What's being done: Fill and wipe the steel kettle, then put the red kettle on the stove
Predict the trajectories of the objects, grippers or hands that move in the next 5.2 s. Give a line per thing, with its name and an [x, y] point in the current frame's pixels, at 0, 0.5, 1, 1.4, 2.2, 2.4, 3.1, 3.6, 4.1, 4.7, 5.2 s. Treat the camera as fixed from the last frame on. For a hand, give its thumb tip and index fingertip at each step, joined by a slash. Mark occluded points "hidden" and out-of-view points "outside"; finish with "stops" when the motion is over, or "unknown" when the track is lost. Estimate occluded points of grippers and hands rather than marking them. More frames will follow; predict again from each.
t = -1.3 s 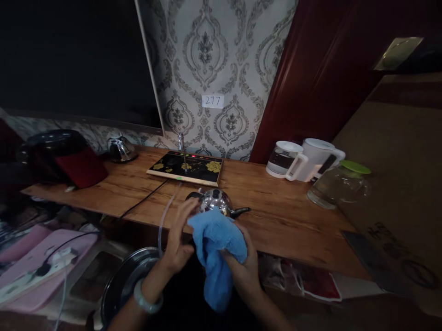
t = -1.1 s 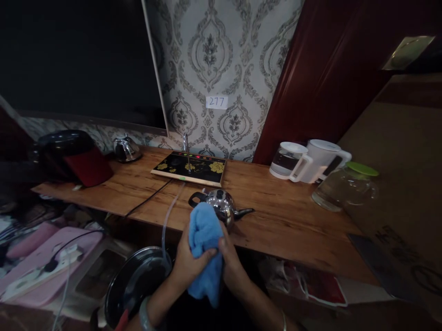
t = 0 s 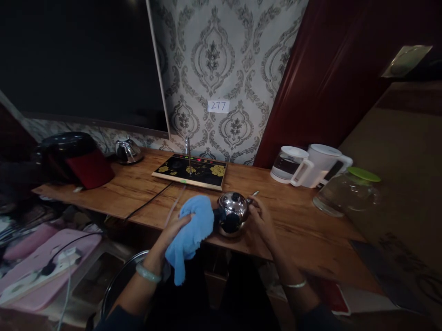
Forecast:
blue cloth: [190, 230] [213, 194] [219, 203] [200, 218] [267, 248] [248, 234] [275, 238] [229, 253] [115, 175] [126, 184] [126, 184]
small squat steel kettle: [232, 212] [236, 210] [238, 212] [236, 211] [238, 211] [238, 206] [241, 211] [231, 211] [231, 211] [247, 205] [271, 205]
left hand: [196, 214]/[196, 211] [216, 190]/[213, 179] [219, 197]/[218, 196] [203, 208]/[201, 206] [223, 225]/[226, 221] [220, 221]/[220, 213] [224, 225]/[225, 215] [243, 264]/[224, 217] [130, 178]/[99, 167] [213, 224]/[213, 212] [235, 236]/[242, 219]
right hand: [250, 204]/[247, 197] [248, 209]/[248, 197] [244, 210]/[245, 197] [244, 210]/[245, 197] [268, 246]/[274, 232] [250, 242]/[247, 223] [280, 232]/[280, 220] [254, 258]/[239, 222] [228, 239]/[226, 228] [216, 228]/[216, 221] [261, 218]/[255, 222]

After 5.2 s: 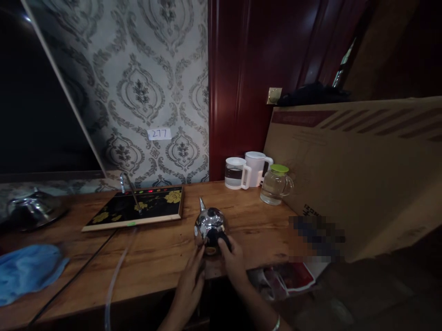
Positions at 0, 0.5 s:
small squat steel kettle: [210, 229] [222, 210]
left hand: [202, 270]/[205, 247] [184, 258]/[189, 242]
right hand: [219, 238]/[217, 244] [233, 213]/[234, 220]

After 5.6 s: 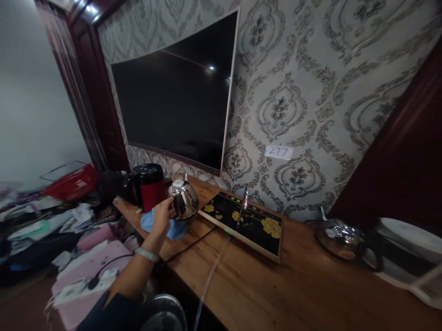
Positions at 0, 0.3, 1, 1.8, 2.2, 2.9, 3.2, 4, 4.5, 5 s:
tall steel kettle with flip lid: [184, 199] [175, 223] [241, 291] [246, 277] [246, 271] [248, 268] [247, 264] [244, 257] stops
left hand: [174, 198]/[171, 206] [158, 220]/[148, 232] [224, 274]/[207, 287] [243, 284]/[240, 297] [250, 300]/[251, 297] [241, 290]/[228, 258] [243, 288]/[226, 257] [239, 284]/[225, 257] stops

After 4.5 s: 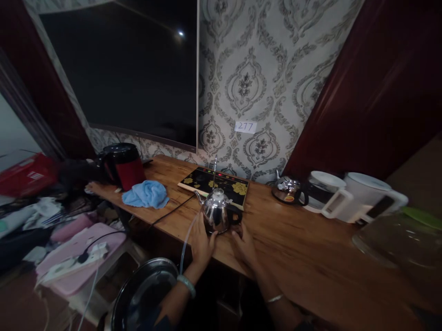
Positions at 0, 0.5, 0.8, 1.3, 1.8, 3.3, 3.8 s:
right hand: [233, 230]/[233, 218] [238, 212]/[235, 206] [230, 196]/[228, 204] [229, 195]/[228, 201] [230, 198]/[229, 203] [236, 216]/[233, 210] [235, 219]/[232, 212]

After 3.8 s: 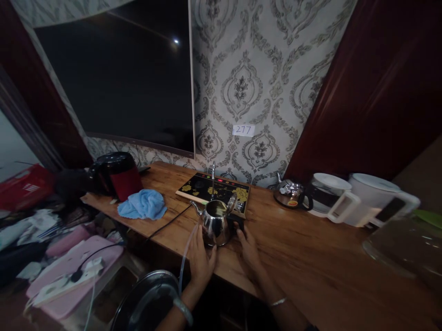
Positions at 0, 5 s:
left hand: [212, 243]/[201, 226] [201, 233]/[199, 220]

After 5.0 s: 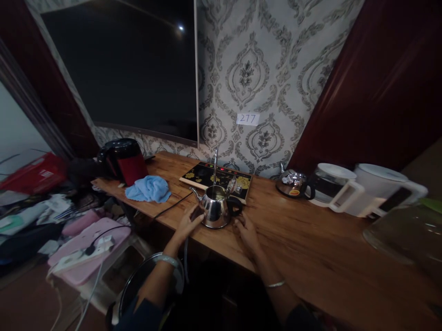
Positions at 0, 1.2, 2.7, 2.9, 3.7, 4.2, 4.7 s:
left hand: [203, 216]/[200, 205] [202, 213]/[204, 208] [180, 213]/[177, 201] [182, 215]/[179, 202] [184, 216]/[179, 200] [182, 218]/[179, 204] [178, 216]/[174, 204]

